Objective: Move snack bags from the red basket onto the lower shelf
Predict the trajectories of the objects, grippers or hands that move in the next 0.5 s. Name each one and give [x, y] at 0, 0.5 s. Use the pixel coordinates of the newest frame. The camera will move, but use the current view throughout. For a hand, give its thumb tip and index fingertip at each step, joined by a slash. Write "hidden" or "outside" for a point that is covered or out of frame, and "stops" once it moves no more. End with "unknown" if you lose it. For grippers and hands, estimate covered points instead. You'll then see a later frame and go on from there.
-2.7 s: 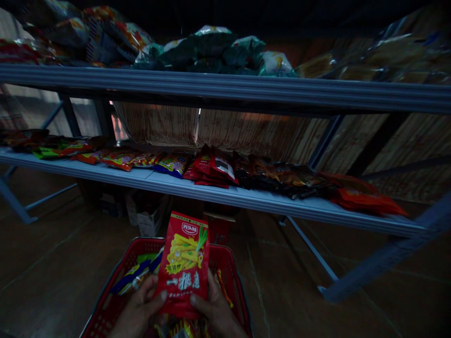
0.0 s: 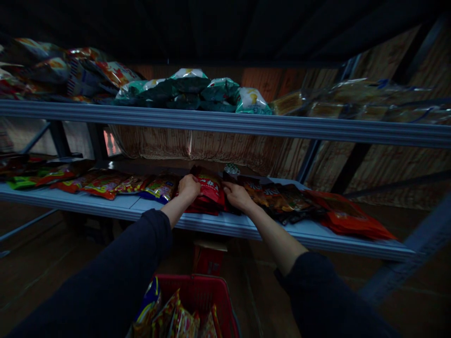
right hand: [224, 187]/[220, 182] [213, 194]/[207, 180]

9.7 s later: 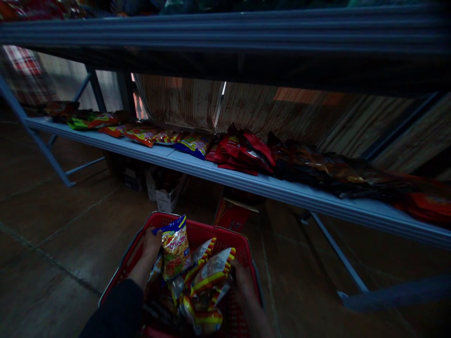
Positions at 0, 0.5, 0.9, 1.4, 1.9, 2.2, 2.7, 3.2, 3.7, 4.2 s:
yellow striped snack bag: [201, 256] [201, 256] [204, 252] [193, 250] [198, 251] [210, 254] [210, 275] [207, 260] [207, 261] [207, 254]
blue snack bag: [175, 249] [169, 289] [164, 273] stops
left hand: [160, 230]/[157, 229] [192, 250]/[197, 243] [207, 278]/[206, 258] [184, 246]/[184, 244] [187, 247]/[189, 246] [192, 278]/[196, 269] [199, 270]/[202, 259] [199, 257]/[203, 250] [203, 245]/[204, 241] [204, 238]/[203, 236]

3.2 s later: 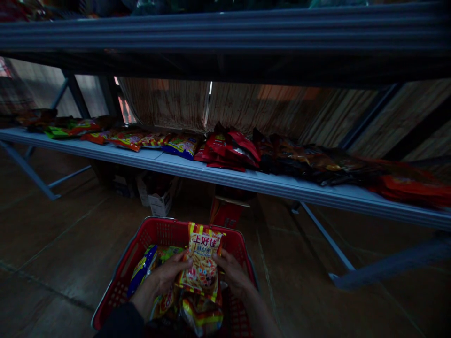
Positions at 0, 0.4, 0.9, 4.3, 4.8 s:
white cardboard box of snacks: [157, 194] [157, 194] [157, 194] hidden [132, 201]
left hand: [194, 259]/[198, 251] [197, 246]/[199, 242] [197, 239]/[198, 237] unknown

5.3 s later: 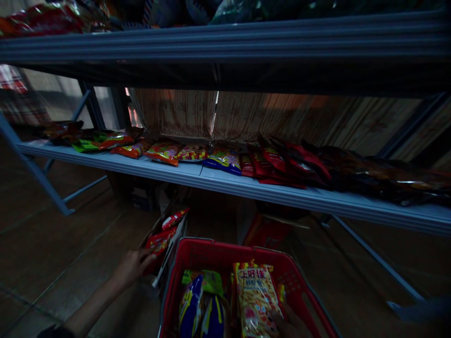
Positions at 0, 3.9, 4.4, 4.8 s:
yellow striped snack bag: [257, 300] [254, 312] [260, 325] [255, 318]
blue snack bag: [191, 305] hidden outside outside
white cardboard box of snacks: [163, 244] [195, 215] stops
green snack bag: [206, 283] [206, 283] [206, 283] [213, 288]
right hand: [270, 303]/[270, 299] [272, 321]/[262, 304] [277, 327]/[264, 307] [272, 317]/[263, 303]

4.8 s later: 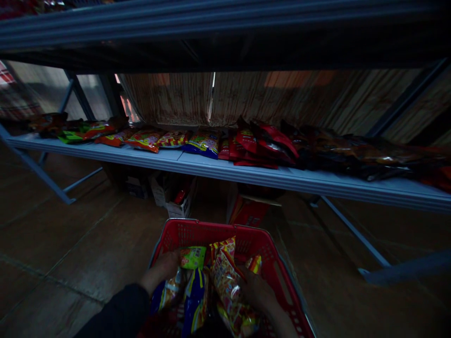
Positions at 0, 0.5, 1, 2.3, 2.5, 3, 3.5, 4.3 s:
blue snack bag: [195, 300] [195, 310] [192, 302] stops
black checkered snack bag: hidden hidden hidden [219, 262] [217, 256] stops
left hand: [175, 271]/[184, 263] [199, 283]/[206, 286] unknown
right hand: [240, 278]/[236, 268] [244, 274]/[239, 265] [244, 277]/[240, 265] [241, 265]/[239, 262] [239, 262]/[240, 262] [236, 259]/[231, 254] [235, 264]/[231, 269] [237, 263]/[231, 268]

